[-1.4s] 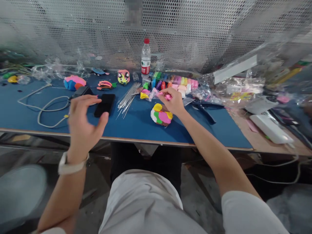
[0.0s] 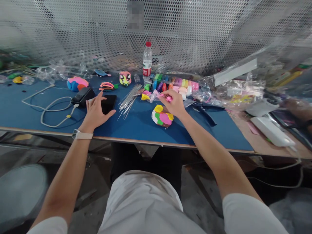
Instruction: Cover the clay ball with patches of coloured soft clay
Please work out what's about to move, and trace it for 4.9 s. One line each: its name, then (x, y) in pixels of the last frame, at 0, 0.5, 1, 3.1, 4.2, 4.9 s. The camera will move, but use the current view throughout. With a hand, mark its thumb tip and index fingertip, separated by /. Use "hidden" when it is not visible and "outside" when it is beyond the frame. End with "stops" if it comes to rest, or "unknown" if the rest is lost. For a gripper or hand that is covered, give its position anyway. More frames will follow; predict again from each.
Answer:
piece of pink soft clay: (169, 98) (168, 99) (168, 99) (167, 99) (169, 98) (169, 90)
small clear plastic clay wrapper: (156, 96) (155, 96) (155, 96) (155, 96) (156, 95) (156, 84)
right hand: (158, 97)/(159, 96) (158, 97)/(159, 96) (158, 97)/(159, 97) (158, 98)/(158, 97) (160, 96)/(160, 96) (159, 87)/(159, 87)

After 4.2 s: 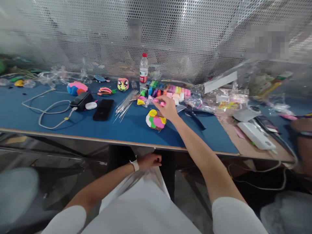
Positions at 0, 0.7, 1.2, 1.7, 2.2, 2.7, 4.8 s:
piece of pink soft clay: (162, 103) (163, 96) (160, 101) (160, 101) (160, 101) (160, 101) (160, 96)
small clear plastic clay wrapper: (151, 101) (151, 91) (149, 97) (151, 98) stops
left hand: (161, 168)/(159, 167) (147, 87)/(147, 83) (151, 98)/(147, 97) (150, 99)/(148, 99) (153, 99)/(152, 100) (154, 98)/(156, 102) (151, 95)/(155, 98)
right hand: (153, 101)/(154, 102) (153, 93)/(154, 94) (151, 98)/(153, 98) (151, 98)/(153, 99) (152, 99)/(152, 98) (152, 100)/(152, 99) (161, 94)/(154, 96)

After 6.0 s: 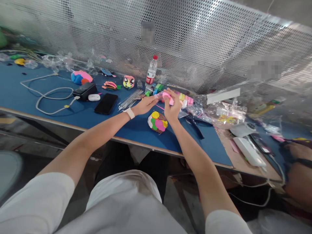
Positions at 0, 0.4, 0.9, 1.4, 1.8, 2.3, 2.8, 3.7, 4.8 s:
piece of pink soft clay: (167, 96) (162, 96) (166, 96) (162, 97) (162, 97) (161, 98) (164, 100) (168, 103) (164, 104)
small clear plastic clay wrapper: (159, 97) (157, 99) (160, 100) (156, 98) (155, 99) (152, 101) (150, 102) (145, 84) (143, 85)
left hand: (161, 101)/(163, 101) (158, 106)/(163, 103) (157, 105)/(161, 104) (155, 101)/(159, 99) (155, 102)/(158, 101) (157, 103)/(157, 101) (152, 93)/(149, 103) (145, 85)/(148, 88) (147, 93)/(147, 92)

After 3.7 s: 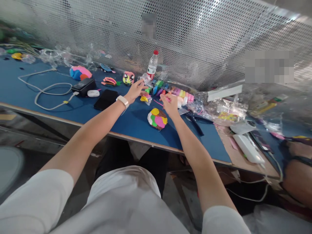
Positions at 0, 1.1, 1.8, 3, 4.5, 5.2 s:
multicoloured patched clay ball: (157, 119) (157, 119) (157, 119) (159, 110) (154, 93) (155, 93)
piece of pink soft clay: (168, 99) (164, 100) (164, 99) (173, 98) (159, 98) (158, 98)
left hand: (145, 81)/(148, 84) (146, 90)/(147, 88) (157, 105)/(157, 102) (162, 101)/(162, 106) (153, 84)/(161, 94) (158, 101)/(160, 99)
right hand: (161, 94)/(160, 101) (156, 95)/(156, 99) (157, 94)/(161, 104) (163, 96)/(165, 99) (158, 94)/(155, 95) unknown

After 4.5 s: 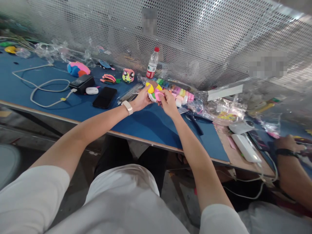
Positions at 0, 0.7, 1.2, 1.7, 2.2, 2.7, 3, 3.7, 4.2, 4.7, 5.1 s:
multicoloured patched clay ball: (155, 92) (156, 92) (156, 91) (155, 92) (155, 91) (156, 91) (156, 91) (155, 90) (157, 90) (156, 85) (158, 85)
left hand: (153, 82)/(162, 92) (158, 99)/(160, 98) (155, 91)/(162, 93) (153, 89)/(160, 92) (156, 90)/(163, 94) (154, 90)/(161, 94) (158, 93)/(159, 95) (155, 89)/(158, 91) (157, 92)/(159, 92) (157, 88)/(157, 90) (160, 90)/(157, 92)

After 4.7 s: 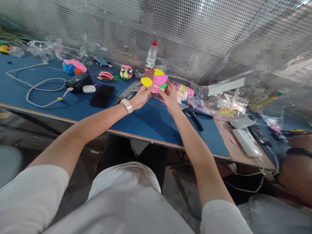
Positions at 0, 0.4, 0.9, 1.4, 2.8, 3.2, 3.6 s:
multicoloured patched clay ball: (155, 81) (156, 81) (155, 85) (155, 84) (161, 86) (160, 92) (162, 92)
left hand: (155, 84)/(156, 86) (158, 86)/(155, 89) (157, 85)/(153, 94) (155, 83)/(150, 95) (156, 82)/(155, 85) (157, 82)/(156, 87) (161, 88)/(160, 85)

